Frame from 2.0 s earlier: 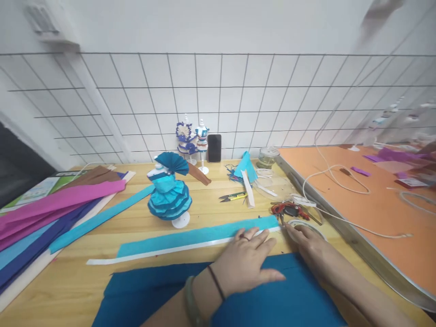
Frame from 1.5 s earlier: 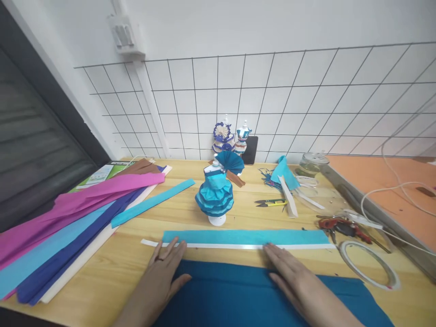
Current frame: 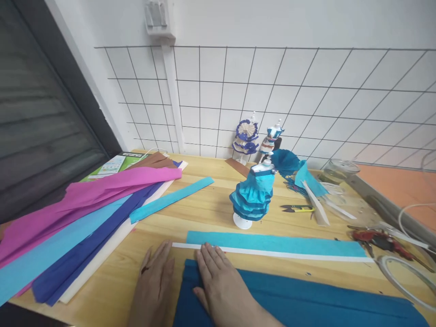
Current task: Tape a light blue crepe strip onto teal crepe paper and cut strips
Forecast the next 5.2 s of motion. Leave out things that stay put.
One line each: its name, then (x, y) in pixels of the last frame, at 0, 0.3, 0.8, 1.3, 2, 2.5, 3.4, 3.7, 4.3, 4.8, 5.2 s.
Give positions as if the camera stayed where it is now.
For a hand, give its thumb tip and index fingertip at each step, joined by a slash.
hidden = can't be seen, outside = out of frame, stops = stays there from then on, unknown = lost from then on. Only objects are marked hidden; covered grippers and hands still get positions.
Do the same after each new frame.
dark teal crepe paper sheet: (290, 302) (290, 302) (290, 302) (290, 302) (290, 302) (290, 302) (290, 302) (290, 302) (290, 302) (290, 302) (273, 301)
white tape backing strip: (266, 253) (266, 253) (266, 253) (266, 253) (266, 253) (269, 254) (272, 255) (273, 255) (277, 255) (280, 255) (281, 256)
left hand: (169, 264)/(173, 246) (162, 266)/(166, 246) (167, 266)/(176, 245) (169, 263)/(176, 244) (164, 257)/(165, 243) (168, 242)/(169, 248) (205, 269)/(212, 268) (175, 261)/(184, 246) (168, 263)/(184, 246) (172, 254)/(179, 244) (189, 264)/(190, 264)
right hand: (190, 290)/(195, 253) (174, 290)/(177, 256) (238, 264)/(229, 253) (229, 250)/(228, 259) (277, 230)/(280, 234) (254, 242)/(265, 255) (202, 257)/(206, 264) (211, 252)/(215, 258) (230, 246)/(234, 259) (237, 246)/(237, 256) (244, 244)/(243, 250)

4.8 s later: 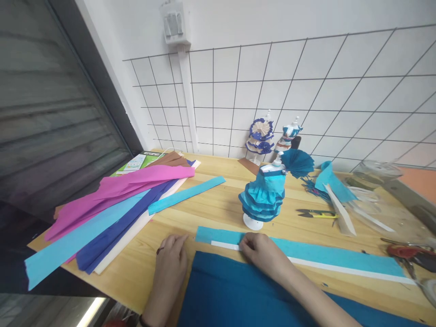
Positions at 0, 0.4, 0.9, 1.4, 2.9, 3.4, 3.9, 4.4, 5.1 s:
dark teal crepe paper sheet: (286, 304) (282, 306) (289, 312) (301, 322) (284, 315) (283, 314) (286, 313) (284, 311) (278, 306)
left hand: (183, 245)/(190, 237) (198, 256)/(199, 256) (197, 260)/(196, 256) (195, 261)/(198, 256) (198, 260)/(201, 263) (197, 260)/(200, 262) (199, 258)/(201, 262) (198, 253)/(203, 254) (194, 251)/(195, 237)
right hand: (245, 245)/(245, 255) (252, 244)/(251, 250) (325, 298)/(318, 287) (351, 308)/(348, 315) (222, 243)/(220, 240) (226, 242)/(228, 253) (240, 244)/(240, 251) (248, 244)/(249, 252) (205, 255)/(201, 256)

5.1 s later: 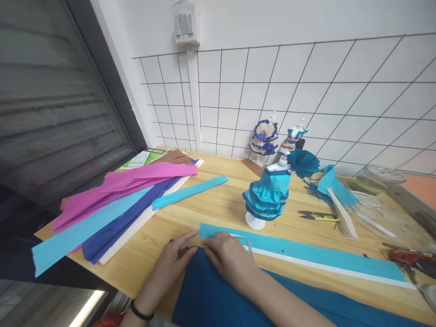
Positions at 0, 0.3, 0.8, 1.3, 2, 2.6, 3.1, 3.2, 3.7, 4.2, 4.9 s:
dark teal crepe paper sheet: (279, 302) (278, 298) (277, 292) (276, 289) (274, 282) stops
left hand: (196, 246)/(197, 232) (197, 238)/(196, 240) (197, 236)/(197, 233) (197, 235)/(195, 224) (196, 235)/(195, 224) (196, 234)/(196, 224) (196, 233)/(194, 222) (195, 234)/(194, 222) (197, 235)/(206, 230) (198, 235)/(205, 238) (213, 235)/(208, 231)
right hand: (208, 250)/(204, 251) (216, 246)/(217, 253) (218, 241)/(219, 247) (220, 240)/(221, 248) (221, 238)/(222, 246) (221, 238)/(222, 246) (221, 238)/(223, 245) (221, 238)/(222, 245) (223, 238)/(221, 244) (226, 242)/(223, 245) (228, 235)/(224, 231)

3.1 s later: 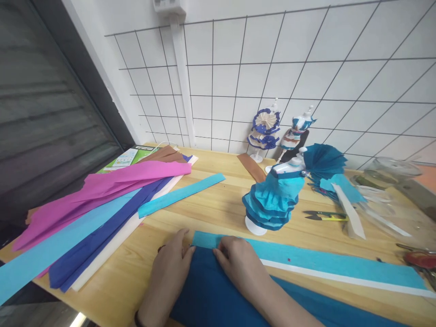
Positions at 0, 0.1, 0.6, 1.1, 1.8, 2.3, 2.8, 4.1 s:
white tape backing strip: (300, 270) (300, 270) (300, 270) (300, 270) (303, 270) (306, 271) (313, 272) (312, 265)
left hand: (189, 246)/(187, 231) (188, 246)/(187, 231) (190, 249)/(201, 241) (192, 248)/(200, 250) (209, 247)/(204, 242) (212, 248)/(202, 237) stops
right hand: (219, 249)/(221, 258) (219, 249)/(220, 258) (221, 250)/(219, 257) (225, 254)/(221, 258) (227, 247)/(222, 241) (239, 244)/(239, 253) (261, 245)/(261, 255) (327, 260)/(326, 249)

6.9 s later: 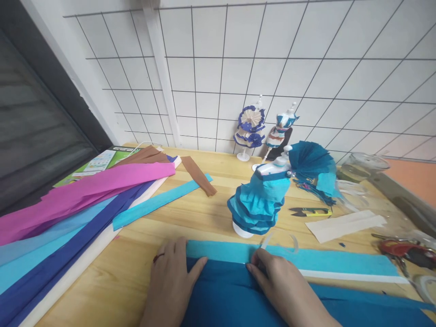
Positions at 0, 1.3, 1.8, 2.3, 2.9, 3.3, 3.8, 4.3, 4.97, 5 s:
dark teal crepe paper sheet: (272, 302) (281, 315) (287, 312) (285, 307) (287, 307) (290, 308) (287, 304) (286, 301) stops
white tape backing strip: (301, 271) (345, 281) (362, 279) (357, 271) (408, 272) stops
left hand: (200, 255)/(187, 245) (252, 291)/(252, 267) (253, 294)/(251, 268) (251, 296)/(250, 270) (252, 297)/(250, 269) (254, 302)/(252, 270) stops
right hand: (254, 264)/(255, 273) (280, 260)/(274, 266) (314, 262)/(309, 272) (351, 259)/(346, 266) (363, 280)/(346, 270) (291, 271)/(301, 286) (291, 264)/(300, 280) (289, 264)/(296, 276) stops

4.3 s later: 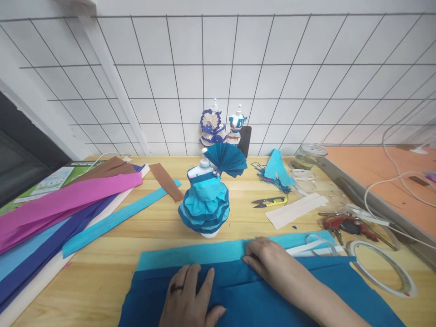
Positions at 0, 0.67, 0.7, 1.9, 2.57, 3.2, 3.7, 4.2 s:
dark teal crepe paper sheet: (242, 293) (241, 293) (241, 293) (252, 301) (254, 298) (259, 296) (256, 295) (255, 290)
white tape backing strip: (303, 247) (303, 247) (303, 247) (312, 252) (319, 246) (383, 285) stops
left hand: (216, 304)/(212, 271) (216, 304)/(213, 270) (215, 304)/(213, 270) (261, 305)/(249, 267) (256, 264)/(259, 271) (257, 259)/(257, 271) (258, 260)/(258, 272) (255, 256)/(257, 266)
right hand: (245, 257)/(252, 267) (246, 256)/(252, 265) (246, 256)/(252, 265) (282, 260)/(270, 251) (287, 248)/(295, 260) (337, 252)/(328, 237) (279, 260)/(283, 268) (279, 257)/(287, 267)

